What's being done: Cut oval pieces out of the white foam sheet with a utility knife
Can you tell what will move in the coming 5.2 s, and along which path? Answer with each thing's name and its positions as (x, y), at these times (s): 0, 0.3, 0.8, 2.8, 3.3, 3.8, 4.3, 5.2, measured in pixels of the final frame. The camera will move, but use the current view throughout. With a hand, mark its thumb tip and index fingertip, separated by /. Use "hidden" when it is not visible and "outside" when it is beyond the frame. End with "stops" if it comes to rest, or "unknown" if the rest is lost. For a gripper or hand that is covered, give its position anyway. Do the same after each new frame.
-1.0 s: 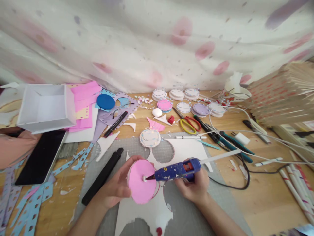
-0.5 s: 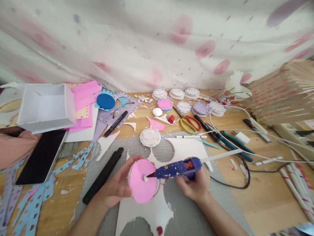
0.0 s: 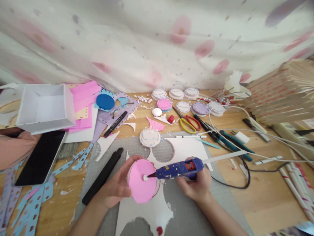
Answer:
blue hot glue gun: (186, 168) (186, 170) (187, 170) (234, 167) (235, 170) stops
pink-faced foam disc: (143, 181) (143, 181) (143, 181) (141, 177) (136, 172) (137, 173) (145, 180) (144, 178)
white decorated foam disc: (150, 138) (150, 138) (150, 138) (150, 138) (150, 138) (165, 150) (162, 173) (153, 177)
left hand: (129, 195)/(142, 159) (130, 194)/(143, 158) (129, 195)/(143, 158) (129, 187)/(137, 159) (123, 170)/(137, 160) (121, 178)/(133, 155) (148, 208)/(140, 157) (149, 201)/(142, 158)
right hand: (179, 169)/(185, 172) (179, 170)/(183, 166) (179, 170)/(183, 167) (223, 173)/(235, 179) (153, 157)/(158, 133) (170, 162)/(167, 135) (177, 202)/(162, 155) (163, 213)/(156, 159)

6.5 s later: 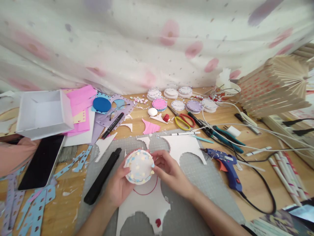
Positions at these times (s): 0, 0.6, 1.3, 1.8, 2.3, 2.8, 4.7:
pink-faced foam disc: (139, 171) (147, 176) (147, 182) (148, 182) (148, 202) (137, 200) (134, 102)
white decorated foam disc: (139, 166) (147, 167) (147, 173) (147, 173) (148, 188) (136, 186) (134, 98)
left hand: (131, 166)/(139, 148) (139, 178)/(141, 164) (140, 181)/(144, 168) (140, 185)/(140, 172) (139, 203)/(138, 192) (133, 207)/(123, 188) (124, 94)/(122, 95)
right hand: (152, 167)/(151, 157) (155, 177)/(150, 160) (154, 178)/(149, 168) (157, 179)/(164, 172) (163, 189)/(164, 190) (161, 193)/(154, 192) unknown

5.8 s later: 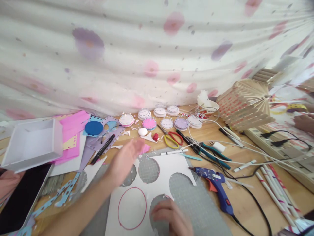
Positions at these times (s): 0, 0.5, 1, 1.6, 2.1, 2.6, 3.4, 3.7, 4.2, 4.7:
black utility knife: (90, 208) (90, 208) (90, 208) (90, 208) (90, 208) (90, 208) (90, 208) (92, 206) (90, 216) (166, 222)
white foam sheet with cutouts: (149, 192) (149, 192) (149, 192) (149, 192) (149, 192) (149, 192) (144, 202) (142, 205) (147, 186) (138, 202)
left hand: (133, 138)/(143, 140) outside/(134, 213) outside (137, 210)/(142, 215) unknown

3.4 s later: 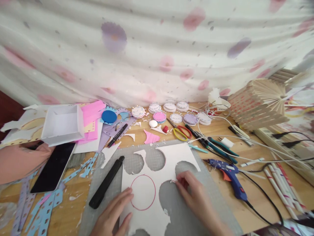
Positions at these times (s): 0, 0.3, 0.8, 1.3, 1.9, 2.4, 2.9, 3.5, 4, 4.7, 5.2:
black utility knife: (107, 182) (109, 179) (109, 185) (175, 196) (187, 175) (163, 155) (163, 155) (173, 151) (197, 163) (177, 166) (178, 169)
white foam sheet with cutouts: (156, 180) (154, 182) (159, 167) (157, 170) (157, 170) (158, 176) (159, 177) (157, 175) stops
left hand: (128, 212)/(135, 197) (113, 187)/(109, 175) (107, 188)/(111, 185) (153, 210)/(159, 204) (133, 225)/(142, 203) (147, 223)/(156, 200) outside/(165, 235) (104, 188)/(103, 187) (153, 216)/(158, 189) (197, 231)/(179, 192) (184, 206)/(181, 196)
right hand: (178, 181)/(177, 183) (178, 187)/(168, 179) (181, 172)/(174, 165) (176, 201)/(165, 196) (189, 183)/(186, 184) (166, 164)/(164, 159) (164, 163)/(163, 160) (179, 161)/(175, 149) (193, 161)/(191, 156) (161, 166)/(160, 159) (163, 170)/(156, 166)

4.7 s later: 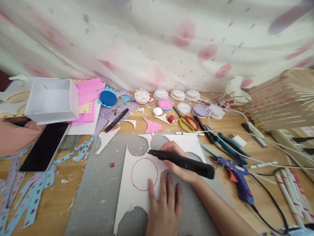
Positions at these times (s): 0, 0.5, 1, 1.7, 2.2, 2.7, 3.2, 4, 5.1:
black utility knife: (183, 163) (184, 165) (185, 170) (185, 178) (189, 178) (189, 181) (186, 184) (189, 196) (189, 203)
left hand: (192, 226)/(178, 186) (182, 201)/(180, 190) (191, 217)/(181, 191) (202, 233)/(183, 195) (201, 233)/(182, 192) (199, 231)/(182, 193) (159, 195)/(153, 168) (158, 190)/(146, 157) (157, 189)/(145, 156)
right hand: (164, 159)/(162, 152) (164, 164)/(157, 159) (166, 168)/(158, 162) (164, 169)/(156, 163) (166, 167)/(160, 163) (166, 169)/(161, 165) (161, 166)/(160, 164) (162, 171)/(164, 174) (163, 174)/(162, 174)

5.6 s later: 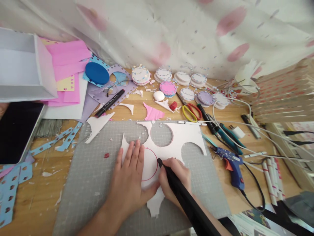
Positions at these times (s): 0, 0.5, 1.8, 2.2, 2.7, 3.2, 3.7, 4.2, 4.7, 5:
black utility knife: (186, 201) (182, 209) (188, 175) (184, 174) (180, 161) (180, 156) (202, 162) (188, 197) (185, 205) (185, 197)
left hand: (156, 179)/(144, 147) (156, 178)/(143, 147) (153, 197)/(140, 149) (153, 197)/(140, 149) (152, 197)/(140, 149) (152, 196)/(140, 149) (152, 197)/(139, 149) (151, 195)/(137, 150) (144, 193)/(137, 150) (148, 193)/(137, 150)
right hand: (163, 169)/(164, 171) (164, 177)/(164, 180) (159, 189)/(164, 177) (157, 191)/(159, 181) (158, 182)/(161, 173) (162, 176)/(164, 169) (168, 168)/(177, 168) (153, 196)/(162, 190) (146, 196)/(156, 193) (151, 195)/(160, 190)

